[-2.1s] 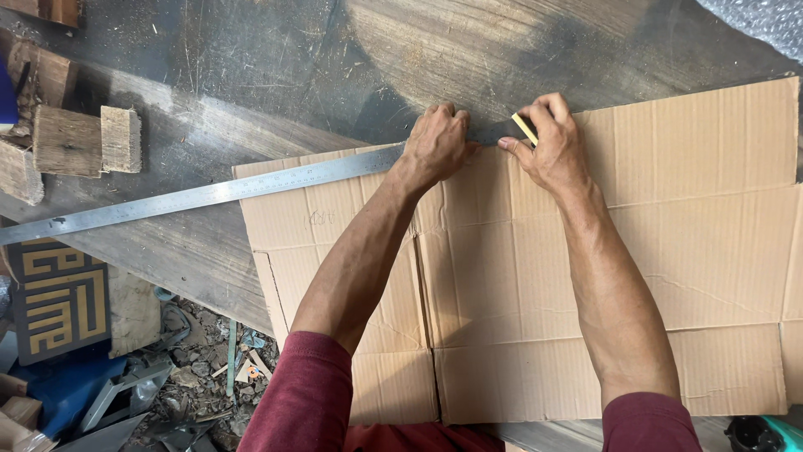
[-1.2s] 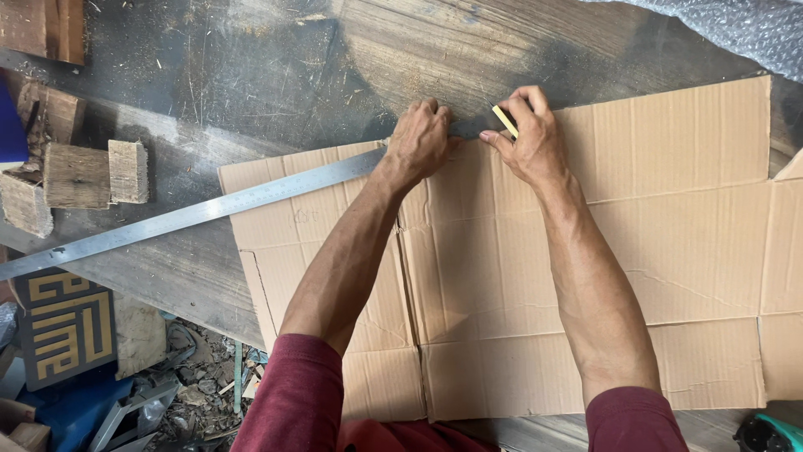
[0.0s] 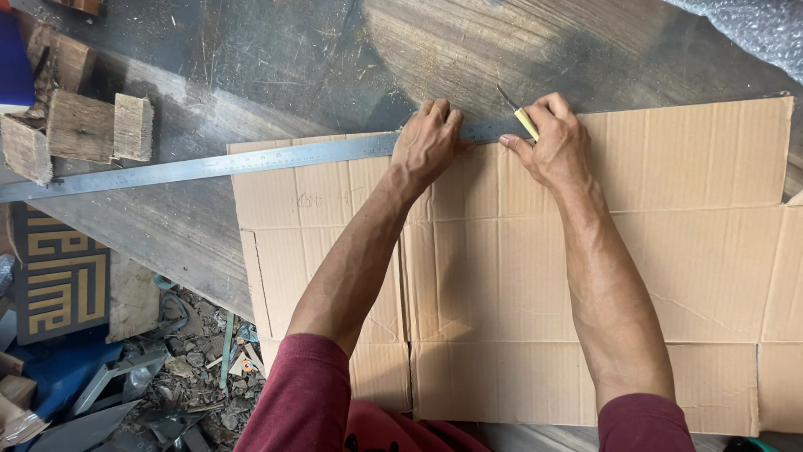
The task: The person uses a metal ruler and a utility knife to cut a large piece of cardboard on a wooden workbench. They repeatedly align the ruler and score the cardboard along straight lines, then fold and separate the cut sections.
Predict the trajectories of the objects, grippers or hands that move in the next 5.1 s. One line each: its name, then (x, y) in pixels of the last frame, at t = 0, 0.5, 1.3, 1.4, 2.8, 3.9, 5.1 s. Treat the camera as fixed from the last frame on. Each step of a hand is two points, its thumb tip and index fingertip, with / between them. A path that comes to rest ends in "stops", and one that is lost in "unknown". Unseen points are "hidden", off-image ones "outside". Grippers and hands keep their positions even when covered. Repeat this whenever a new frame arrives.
yellow utility knife: (526, 123) (521, 133) (532, 136) (532, 137) (534, 132) (536, 135) (545, 141)
right hand: (506, 140)/(521, 118) (502, 150)/(515, 130) (515, 150)/(525, 131) (515, 151)/(524, 130) (513, 151)/(519, 130) (512, 152)/(524, 130) (519, 150)/(541, 136)

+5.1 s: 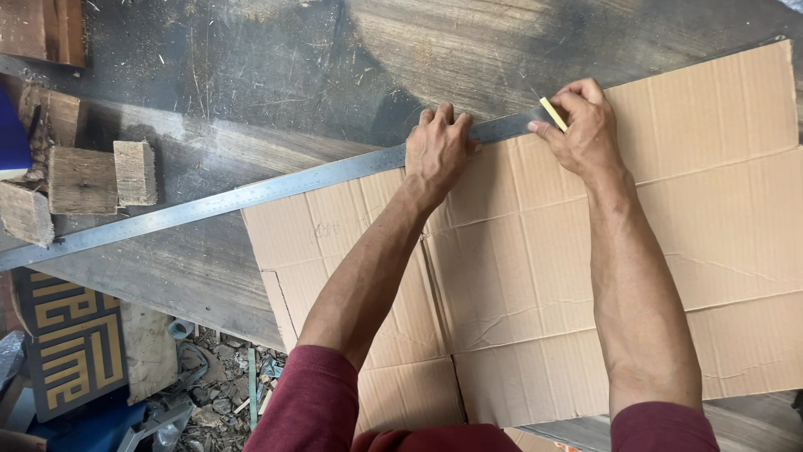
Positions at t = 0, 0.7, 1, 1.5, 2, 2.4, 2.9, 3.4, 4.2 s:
long metal ruler: (257, 193) (286, 184) (294, 184) (307, 185) (312, 188) (307, 189) (299, 188) stops
yellow utility knife: (555, 114) (554, 97) (565, 96) (562, 130) (562, 143) (566, 145) (565, 156) (567, 163) (575, 168)
left hand: (476, 145)/(462, 127) (473, 145)/(474, 132) (536, 150)/(532, 134) (550, 168)/(546, 131) (551, 159)/(550, 134) (546, 158)/(550, 130) (545, 165)/(540, 134) stops
right hand: (529, 128)/(550, 110) (540, 119)/(548, 102) (547, 119)/(565, 94) (566, 148)/(564, 116) (563, 157)/(554, 124) (566, 155)/(556, 124) (568, 166)/(558, 136) (570, 176)/(561, 147) (575, 180)/(568, 147)

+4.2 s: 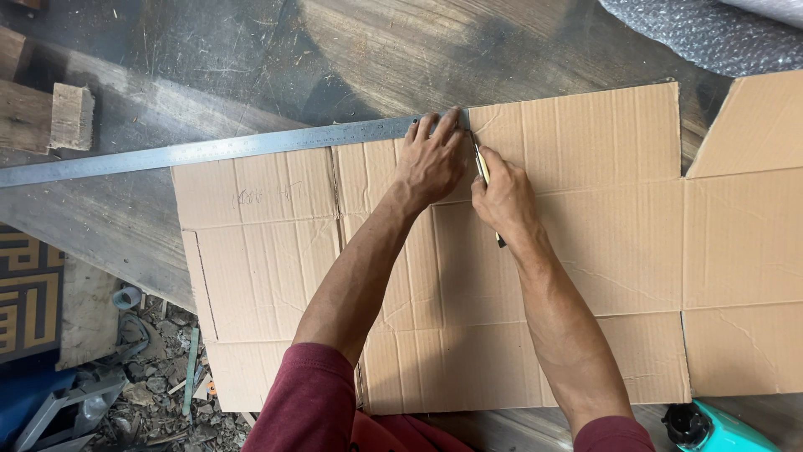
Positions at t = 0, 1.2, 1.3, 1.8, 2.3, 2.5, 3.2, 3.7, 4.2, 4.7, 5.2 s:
long metal ruler: (216, 149) (262, 160) (282, 154) (322, 158) (290, 175) (287, 172) (305, 162) (322, 153) (377, 146) (525, 130) (525, 130)
yellow utility knife: (483, 169) (502, 194) (519, 177) (573, 159) (547, 170) (560, 168) (596, 175) (643, 169) (689, 166) outside outside
large flattened cardboard box: (492, 254) (492, 254) (492, 254) (492, 254) (510, 269) (511, 265) (536, 251) (536, 251) (536, 251) (597, 252) (630, 249)
left hand: (461, 163)/(460, 134) (456, 137)/(438, 126) (480, 132)/(467, 116) (468, 162)/(457, 110) (456, 176)/(428, 141) (457, 167)/(433, 132) (460, 151)/(441, 119) (472, 138)/(458, 114) (524, 146)/(520, 121) (760, 233)/(778, 195) (709, 285)/(781, 230)
right hand: (481, 180)/(480, 150) (487, 188)/(495, 171) (506, 169)/(516, 151) (555, 149)/(593, 118) (526, 170)/(567, 128) (539, 166)/(597, 122) (578, 178)/(614, 149) (623, 172)/(652, 147) (672, 173)/(704, 146) outside outside

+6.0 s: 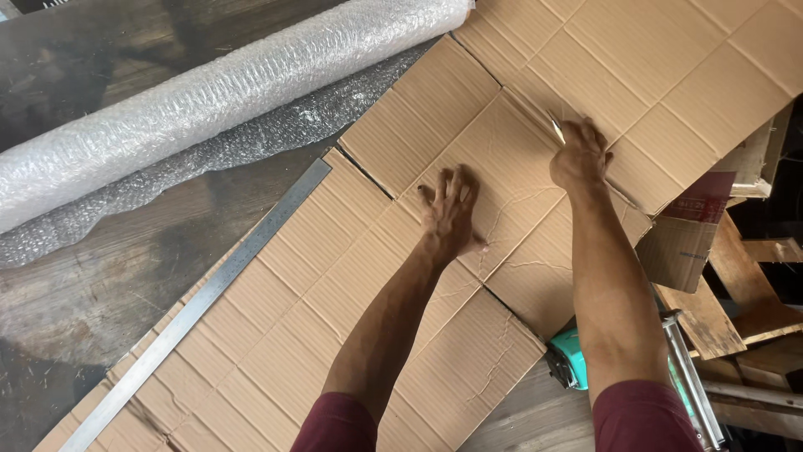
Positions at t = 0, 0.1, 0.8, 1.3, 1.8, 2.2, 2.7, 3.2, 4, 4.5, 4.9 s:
long metal ruler: (191, 314) (191, 314) (68, 427) outside (57, 414) (100, 362) (110, 349) (89, 355) (88, 359) (85, 376) (89, 376)
yellow utility knife: (558, 133) (555, 140) (314, 229) (260, 249) (300, 205) (310, 213) (274, 229) (236, 257) (255, 251) (243, 257) (247, 252)
large flattened cardboard box: (445, 245) (441, 247) (267, 373) stops
left hand: (485, 252)/(477, 188) (483, 250)/(474, 193) (259, 272)/(225, 256) (227, 304)/(209, 298) (210, 321)/(185, 305) (223, 304)/(202, 292) (201, 313)/(175, 310) (214, 298)/(189, 293) (206, 299)/(186, 296) (210, 299)/(187, 294) (202, 305)/(184, 298)
right hand: (566, 152)/(558, 127) (562, 162)/(558, 133) (317, 238)/(297, 213) (255, 269)/(245, 244) (289, 219)/(280, 194) (298, 229)/(288, 204) (271, 241)/(261, 225) (232, 271)/(225, 256) (244, 258)/(235, 235) (233, 268)/(226, 248) (238, 265)/(232, 243)

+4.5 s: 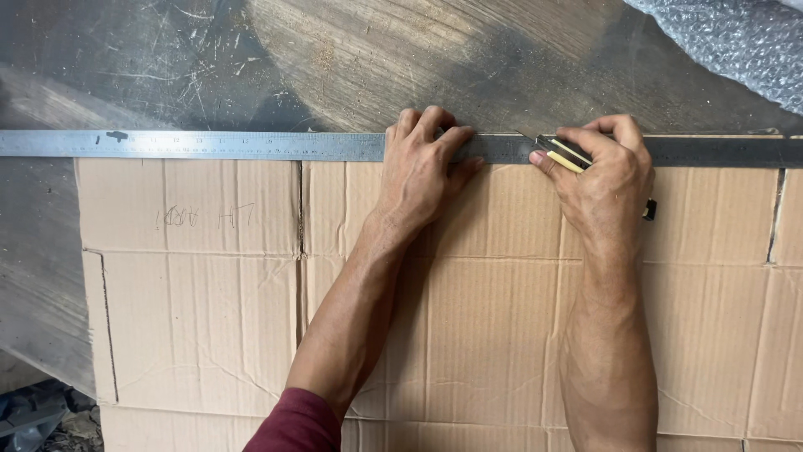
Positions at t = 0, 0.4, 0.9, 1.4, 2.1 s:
long metal ruler: (408, 147) (411, 147) (375, 147) (370, 147) (359, 146)
yellow utility knife: (566, 157) (578, 156) (544, 157) (577, 158) (553, 152)
left hand: (482, 163)/(470, 134) (465, 160)/(457, 133) (477, 163)/(467, 135) stops
right hand: (537, 156)/(560, 128) (547, 158)/(574, 129) (515, 160)/(539, 131) (549, 157)/(575, 133) (528, 153)/(548, 132)

